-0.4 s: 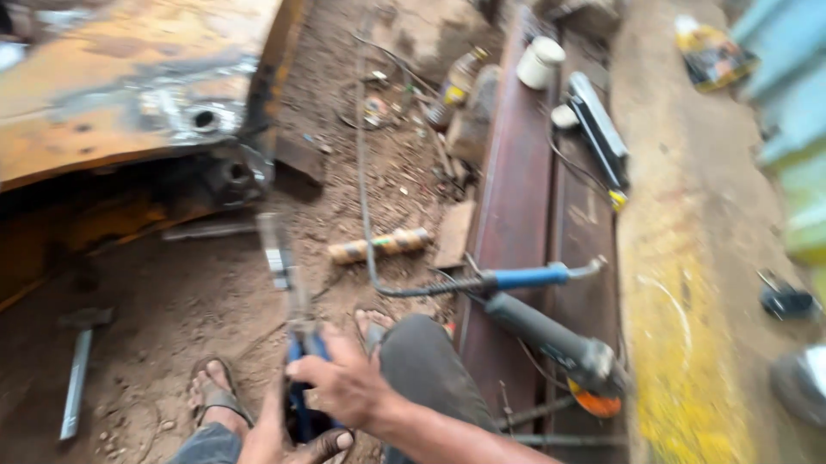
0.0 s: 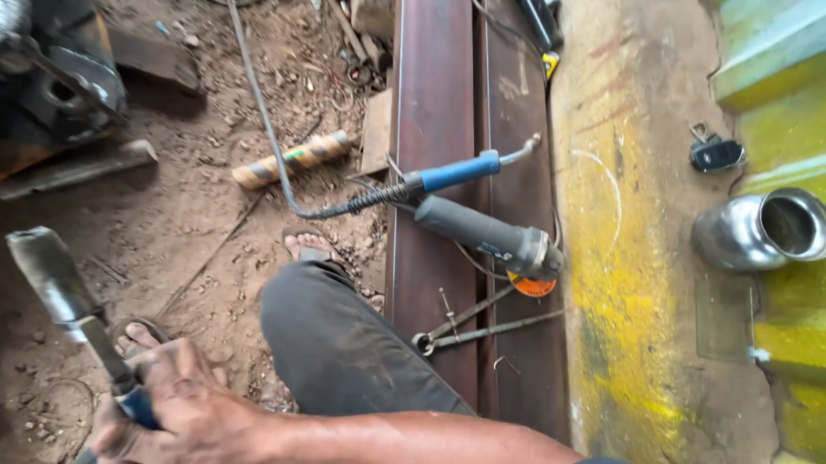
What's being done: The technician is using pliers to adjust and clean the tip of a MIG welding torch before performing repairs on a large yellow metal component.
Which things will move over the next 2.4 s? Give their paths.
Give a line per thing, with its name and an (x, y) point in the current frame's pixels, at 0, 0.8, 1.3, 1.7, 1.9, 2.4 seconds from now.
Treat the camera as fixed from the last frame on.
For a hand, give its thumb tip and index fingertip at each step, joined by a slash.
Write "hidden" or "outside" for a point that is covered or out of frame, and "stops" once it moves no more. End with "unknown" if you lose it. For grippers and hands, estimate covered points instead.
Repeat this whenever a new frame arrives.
blue-handled pliers with metal sleeve: (103, 351) outside outside outside outside outside
left hand: (144, 445)/(155, 421) outside outside outside outside outside
right hand: (108, 428)/(113, 395) (367, 279)/(356, 269) (425, 275)/(410, 267) unknown

